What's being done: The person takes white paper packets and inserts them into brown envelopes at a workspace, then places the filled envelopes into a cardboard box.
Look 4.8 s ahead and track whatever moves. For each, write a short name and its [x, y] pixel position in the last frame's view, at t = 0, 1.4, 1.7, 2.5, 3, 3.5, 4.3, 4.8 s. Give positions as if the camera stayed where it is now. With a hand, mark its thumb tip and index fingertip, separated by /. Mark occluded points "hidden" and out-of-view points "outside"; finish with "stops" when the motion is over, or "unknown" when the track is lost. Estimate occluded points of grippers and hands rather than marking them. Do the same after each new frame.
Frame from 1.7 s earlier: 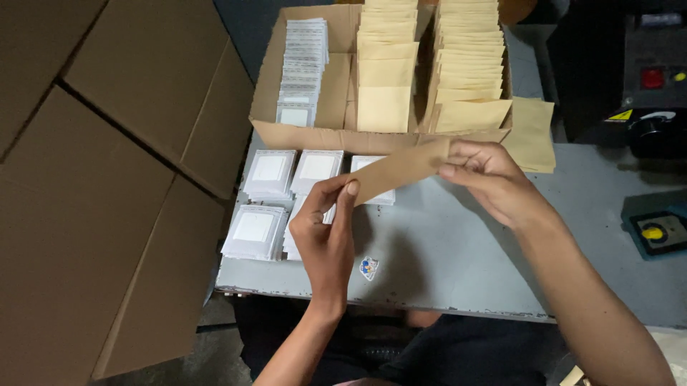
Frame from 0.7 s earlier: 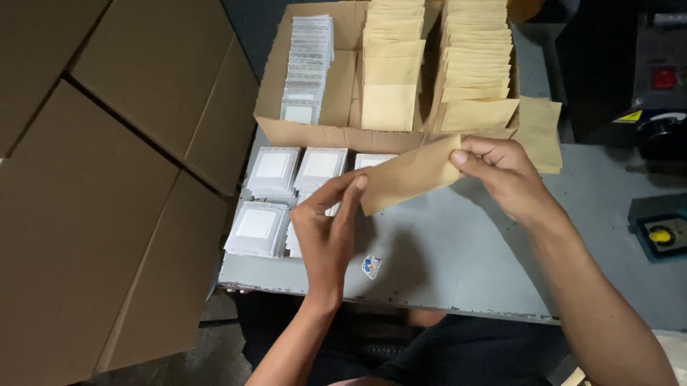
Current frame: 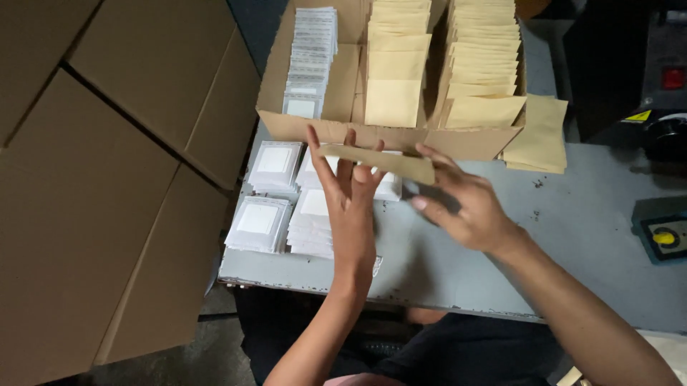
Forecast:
brown paper envelope: [378, 163] [415, 162] [412, 171] [407, 150] [337, 162] [318, 166] [321, 160] [357, 163]
white paper packet: [386, 180] [386, 180] [386, 180] [386, 180] [386, 180] [376, 173] [423, 137] [436, 169]
left hand: [366, 167]/[305, 127] [347, 167]/[369, 156] [357, 176]/[361, 176] [406, 195]/[319, 139] [357, 165]/[283, 135] [327, 168]/[265, 146] [327, 154]/[277, 153] [356, 155]/[318, 152]
right hand: [410, 199]/[419, 189] [446, 174]/[434, 157] [452, 165]/[435, 147] [426, 194]/[421, 161] [416, 187]/[411, 180] [383, 199]/[378, 181] [436, 161]/[442, 128] [424, 175]/[445, 166]

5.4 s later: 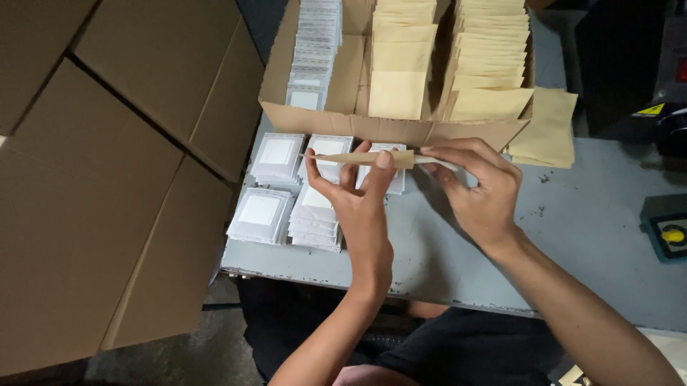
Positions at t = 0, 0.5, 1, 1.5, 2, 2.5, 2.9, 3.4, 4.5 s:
brown paper envelope: [363, 159] [366, 158] [394, 167] [405, 177] [384, 170] [402, 73] [400, 80] [393, 86] [400, 69]
left hand: [382, 155]/[312, 145] [384, 154]/[321, 146] [364, 145]/[362, 150] [388, 153]/[388, 139] [353, 147]/[359, 148] [375, 40]/[384, 47] [378, 58]/[374, 55] [385, 108]/[364, 78] [367, 81]/[359, 72]
right hand: [424, 159]/[426, 149] [425, 173]/[440, 139] [405, 184]/[438, 130] [417, 193]/[411, 176] [407, 206]/[407, 191] [420, 77]/[435, 26] [411, 74]/[416, 42] [417, 87]/[413, 52] [398, 91]/[403, 104]

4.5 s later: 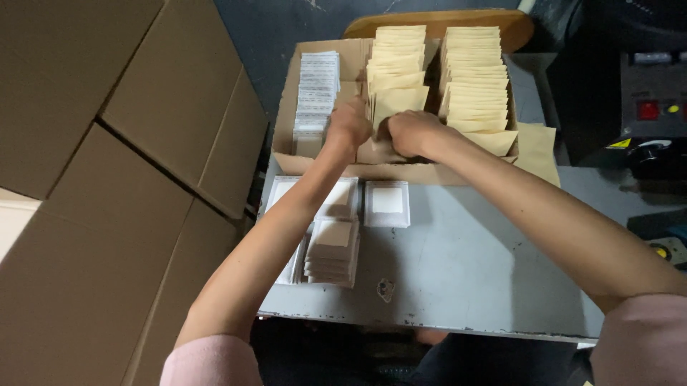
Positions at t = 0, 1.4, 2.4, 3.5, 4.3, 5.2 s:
brown paper envelope: [536, 152] [536, 152] [587, 124] [438, 182] [452, 155] [420, 166]
left hand: [366, 123]/[358, 115] [340, 97]/[347, 101] [438, 209]/[433, 186] [418, 202]/[413, 192] [418, 166]/[406, 133] [377, 174]/[371, 142]
right hand: [399, 135]/[403, 145] [541, 91]/[535, 88] [599, 140]/[607, 129] [474, 179]/[471, 168] [483, 153]/[509, 142] [459, 164]/[474, 130]

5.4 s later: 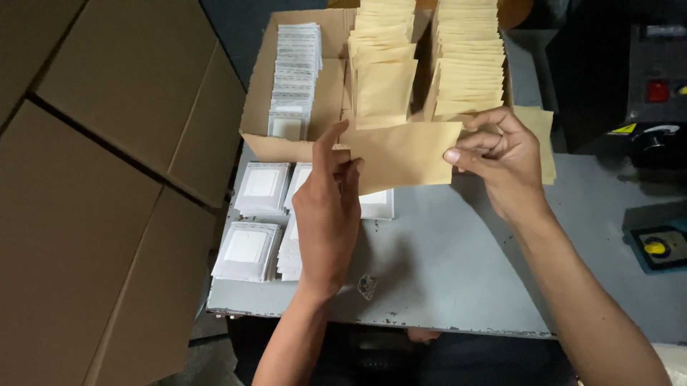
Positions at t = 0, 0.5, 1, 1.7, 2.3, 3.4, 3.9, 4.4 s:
brown paper envelope: [404, 157] [404, 151] [409, 151] [416, 161] [434, 151] [375, 178] [376, 192] [372, 197]
left hand: [351, 166]/[343, 126] [354, 163]/[343, 124] [359, 164]/[357, 134] [359, 163]/[360, 154] [401, 178]/[371, 132] [388, 199]/[312, 155] [404, 217]/[320, 157] [395, 220]/[310, 161]
right hand: [446, 156]/[469, 125] [445, 154]/[452, 134] [456, 141]/[453, 136] [476, 147]/[469, 164] [481, 131]/[482, 153] [410, 216]/[418, 173] [385, 239]/[377, 201] [381, 246]/[372, 202]

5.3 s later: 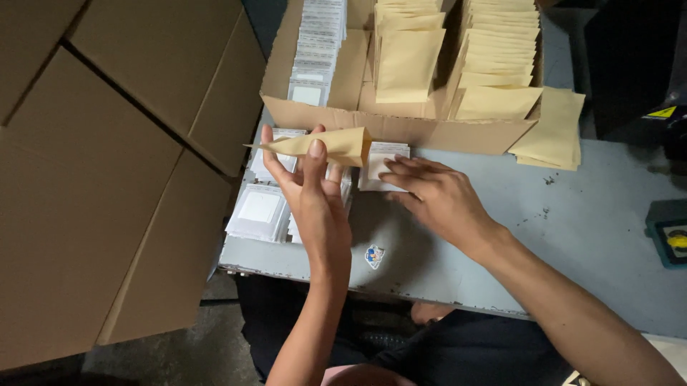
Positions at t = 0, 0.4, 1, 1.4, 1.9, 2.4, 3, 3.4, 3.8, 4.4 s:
brown paper envelope: [320, 146] [327, 143] [366, 146] [366, 152] [370, 149] [386, 151] [432, 139] [401, 134] [435, 166] [420, 194]
white paper packet: [383, 165] [425, 129] [449, 153] [442, 156] [426, 155] hidden hidden hidden hidden hidden
left hand: [318, 146]/[267, 127] [318, 141]/[276, 131] [347, 143]/[323, 130] [372, 148]/[316, 132] [366, 143]/[323, 131] [376, 143]/[336, 133] [417, 146]/[419, 133] [375, 152]/[381, 142] [425, 155]/[406, 135] [385, 156]/[397, 165]
right hand: [390, 195]/[382, 176] [442, 144]/[445, 114] [437, 158]/[460, 146] [427, 159]/[443, 151] [422, 158]/[433, 145] [437, 167]/[437, 132] [440, 151]/[439, 134] [421, 179]/[415, 181] [440, 137]/[441, 145] [476, 128]/[448, 140]

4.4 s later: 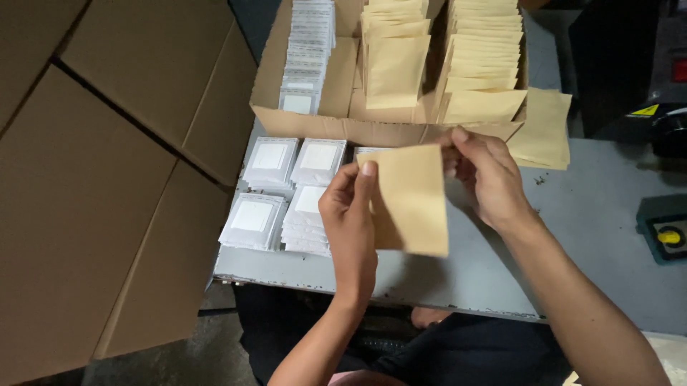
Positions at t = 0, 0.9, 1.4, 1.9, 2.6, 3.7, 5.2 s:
brown paper envelope: [406, 200] [405, 201] [401, 54] [384, 74] [385, 75] [400, 68] [400, 68]
brown paper envelope: [543, 129] [543, 129] [543, 129] [543, 129] [543, 129] [546, 123] [495, 118]
left hand: [369, 164]/[382, 173] [391, 170]/[385, 170] [370, 12]/[374, 16] [339, 46]/[362, 46] [365, 90]/[348, 65] [449, 200]/[436, 188] [431, 185]/[396, 132]
right hand: [458, 133]/[432, 146] [432, 176]/[453, 179] [447, 6]/[452, 9] [420, 44]/[420, 48] [408, 54]/[421, 39] [522, 171]/[525, 134] [522, 130]/[544, 79]

